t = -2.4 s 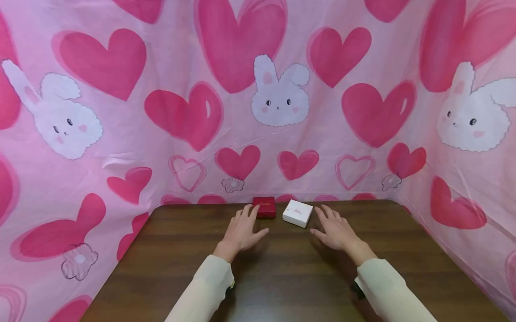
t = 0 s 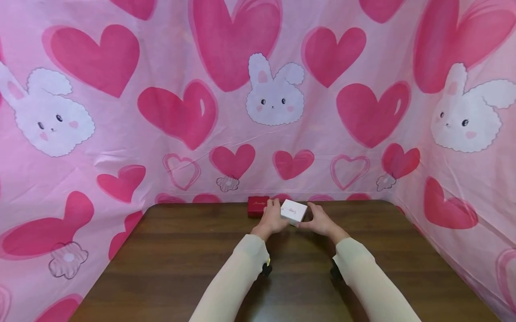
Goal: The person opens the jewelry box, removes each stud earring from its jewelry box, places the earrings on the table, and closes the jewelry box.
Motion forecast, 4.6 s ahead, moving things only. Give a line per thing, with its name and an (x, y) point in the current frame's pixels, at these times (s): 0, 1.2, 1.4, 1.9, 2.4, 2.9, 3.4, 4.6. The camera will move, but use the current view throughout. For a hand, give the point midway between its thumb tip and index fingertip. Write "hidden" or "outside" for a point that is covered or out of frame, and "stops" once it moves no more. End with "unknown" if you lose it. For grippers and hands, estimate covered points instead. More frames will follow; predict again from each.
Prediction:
white jewelry box lid: (293, 210) (292, 212) (292, 214) (292, 214) (289, 215) (287, 216) (284, 219) (275, 227)
white jewelry box base with black insert: (293, 216) (292, 218) (292, 219) (292, 219) (289, 221) (287, 223) (284, 225) (275, 233)
left hand: (285, 213) (287, 222) (287, 223) (285, 222) (281, 223) (278, 223) (275, 224) (265, 232)
right hand: (303, 216) (297, 217) (298, 217) (298, 217) (296, 219) (293, 221) (290, 223) (281, 231)

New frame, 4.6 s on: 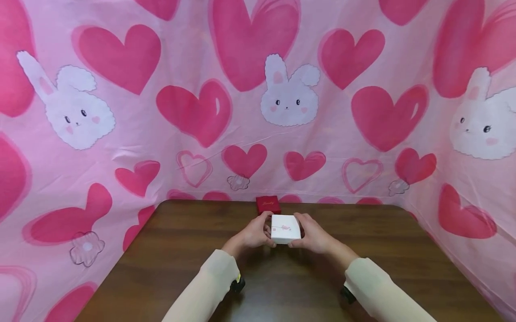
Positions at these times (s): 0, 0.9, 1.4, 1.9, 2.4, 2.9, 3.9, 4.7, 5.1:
white jewelry box lid: (285, 227) (284, 235) (283, 239) stops
white jewelry box base with black insert: (285, 233) (284, 241) (283, 246) stops
left hand: (275, 232) (272, 240) (272, 244) stops
right hand: (291, 232) (289, 241) (288, 245) (287, 248) (283, 247) (280, 247) stops

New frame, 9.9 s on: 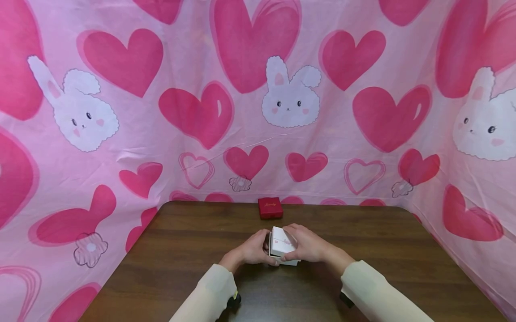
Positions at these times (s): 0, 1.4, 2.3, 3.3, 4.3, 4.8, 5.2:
white jewelry box lid: (285, 241) (289, 244) (294, 245) (302, 244) (307, 242) (308, 240) (311, 238)
right hand: (282, 247) (285, 249) (291, 250) (299, 249) (305, 247) (306, 246) (310, 245)

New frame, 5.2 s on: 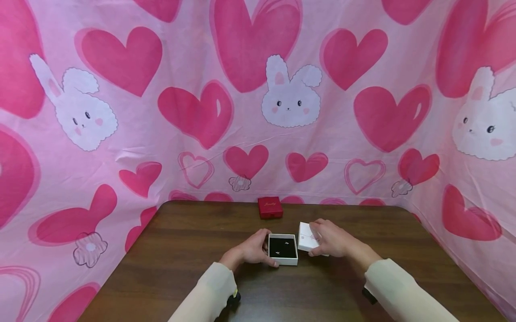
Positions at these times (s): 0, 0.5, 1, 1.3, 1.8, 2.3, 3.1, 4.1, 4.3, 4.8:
white jewelry box lid: (311, 237) (316, 235) (322, 233) (325, 233) (330, 233) (333, 234) stops
right hand: (310, 244) (315, 240) (322, 237) (325, 240) (329, 239) (333, 239) (335, 241) (334, 237) (332, 235) (328, 232)

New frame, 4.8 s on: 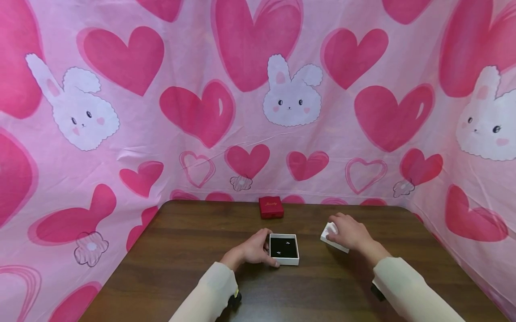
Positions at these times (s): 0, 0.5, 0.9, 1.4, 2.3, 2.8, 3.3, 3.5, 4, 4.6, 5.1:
right hand: (329, 232) (319, 229) (312, 227) (304, 226) (295, 231) (289, 238) (287, 242) (286, 243) (286, 245) (287, 247) (287, 249)

